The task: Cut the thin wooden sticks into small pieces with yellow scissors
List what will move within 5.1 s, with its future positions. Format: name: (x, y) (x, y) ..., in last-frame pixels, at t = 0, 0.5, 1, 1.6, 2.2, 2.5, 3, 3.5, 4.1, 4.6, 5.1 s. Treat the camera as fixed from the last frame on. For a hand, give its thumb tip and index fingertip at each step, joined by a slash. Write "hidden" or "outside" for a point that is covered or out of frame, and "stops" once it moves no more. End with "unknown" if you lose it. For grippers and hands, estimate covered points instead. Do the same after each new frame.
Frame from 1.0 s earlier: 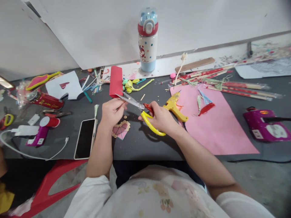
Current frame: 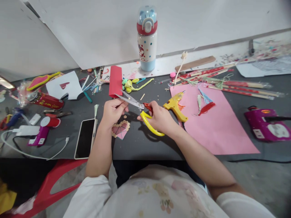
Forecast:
left hand: (128, 101)/(127, 110) (128, 102)/(130, 102) (128, 104)/(127, 110) (127, 105)/(127, 110) (125, 107)/(125, 113) (126, 107)/(124, 114) (127, 104)/(128, 101) (127, 104)/(128, 110) (128, 105)/(129, 112) (129, 105)/(129, 112) (128, 104)/(132, 103)
right hand: (139, 117)/(147, 109) (140, 115)/(150, 110) (141, 117)/(149, 110) (141, 117)/(150, 112) (141, 120)/(147, 111) (140, 118)/(149, 112) (141, 116)/(150, 112) (142, 118)/(150, 112) (143, 118)/(150, 112) stops

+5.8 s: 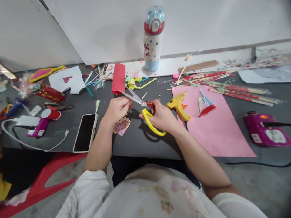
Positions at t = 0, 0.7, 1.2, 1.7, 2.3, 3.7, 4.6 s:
left hand: (132, 101)/(131, 109) (130, 100)/(132, 102) (132, 101)/(132, 109) (130, 100)/(130, 106) (132, 101)/(132, 108) (133, 101)/(131, 108) (132, 101)/(132, 103)

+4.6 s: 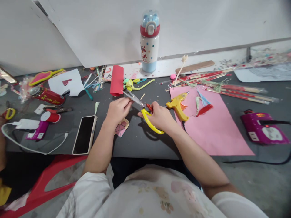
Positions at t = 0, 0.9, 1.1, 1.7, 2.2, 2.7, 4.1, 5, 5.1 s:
left hand: (131, 102)/(131, 104) (129, 102)/(128, 109) (129, 102)/(128, 109) (129, 102)/(129, 105) (130, 103)/(129, 110) (129, 102)/(128, 110) (125, 101)/(126, 107) (125, 99)/(126, 104) (124, 99)/(126, 105)
right hand: (140, 113)/(151, 111) (140, 117)/(150, 112) (143, 116)/(151, 113) (144, 115)/(151, 112) (142, 117)/(148, 111) (143, 117)/(150, 113) (144, 117)/(149, 113) (138, 121)/(147, 112) (137, 123)/(145, 111)

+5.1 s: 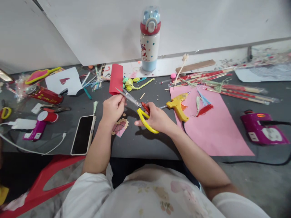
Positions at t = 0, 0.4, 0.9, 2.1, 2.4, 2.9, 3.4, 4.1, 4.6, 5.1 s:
yellow and red handled scissors: (140, 107) (139, 106) (140, 106) (143, 101) (147, 96) (148, 94) (146, 96) stops
thin wooden stick: (126, 96) hidden hidden (124, 93) (128, 93) hidden hidden hidden hidden (140, 97)
left hand: (124, 99)/(125, 105) (123, 97)/(125, 105) (124, 98)/(125, 103) (120, 93)/(120, 88) (127, 96)/(129, 92) (150, 113)/(146, 96) (155, 122)/(146, 97) (154, 123)/(149, 104) (155, 124)/(149, 102) (140, 108)/(139, 96)
right hand: (137, 123)/(145, 111) (136, 125)/(144, 108) (136, 123)/(144, 107) (142, 109)/(148, 107) (143, 103)/(148, 104) (144, 102)/(147, 102) (141, 107)/(144, 104) (140, 108)/(141, 114) (139, 109)/(141, 114) (144, 107)/(143, 107)

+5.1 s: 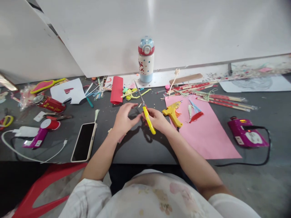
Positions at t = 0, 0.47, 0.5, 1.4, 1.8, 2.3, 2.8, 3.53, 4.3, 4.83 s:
yellow and red handled scissors: (144, 107) (141, 111) (141, 111) (140, 114) (139, 114) (140, 115) (140, 114) (140, 115) (144, 110) hidden
thin wooden stick: (139, 106) (123, 107) (123, 107) (123, 108) (123, 109) (123, 108) (123, 108) (123, 109) (126, 101) hidden
left hand: (139, 115)/(138, 105) (125, 107)/(124, 104) (125, 107)/(124, 104) (125, 106)/(127, 109) (125, 107)/(126, 109) (126, 106)/(127, 108) (125, 107)/(127, 112) (126, 107)/(126, 113) (127, 109)/(128, 107) (150, 129)/(158, 121)
right hand: (142, 114)/(142, 115) (143, 119)/(145, 115) (143, 120)/(145, 115) (138, 125)/(143, 112) (139, 123)/(143, 115) (141, 124)/(147, 122) (138, 125)/(143, 115) (138, 123)/(145, 119) (141, 116)/(146, 118) unknown

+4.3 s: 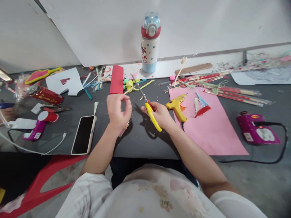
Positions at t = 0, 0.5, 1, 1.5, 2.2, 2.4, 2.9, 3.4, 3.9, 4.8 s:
yellow and red handled scissors: (146, 102) hidden hidden hidden (141, 111) (141, 109) stops
left hand: (128, 101)/(128, 99) (152, 124)/(162, 114) (148, 121)/(159, 114) (144, 122)/(156, 114) (124, 100)/(125, 94) (123, 101)/(123, 97) (124, 101)/(126, 101) (125, 101)/(127, 101) (127, 100)/(130, 101) (128, 101)/(131, 103)

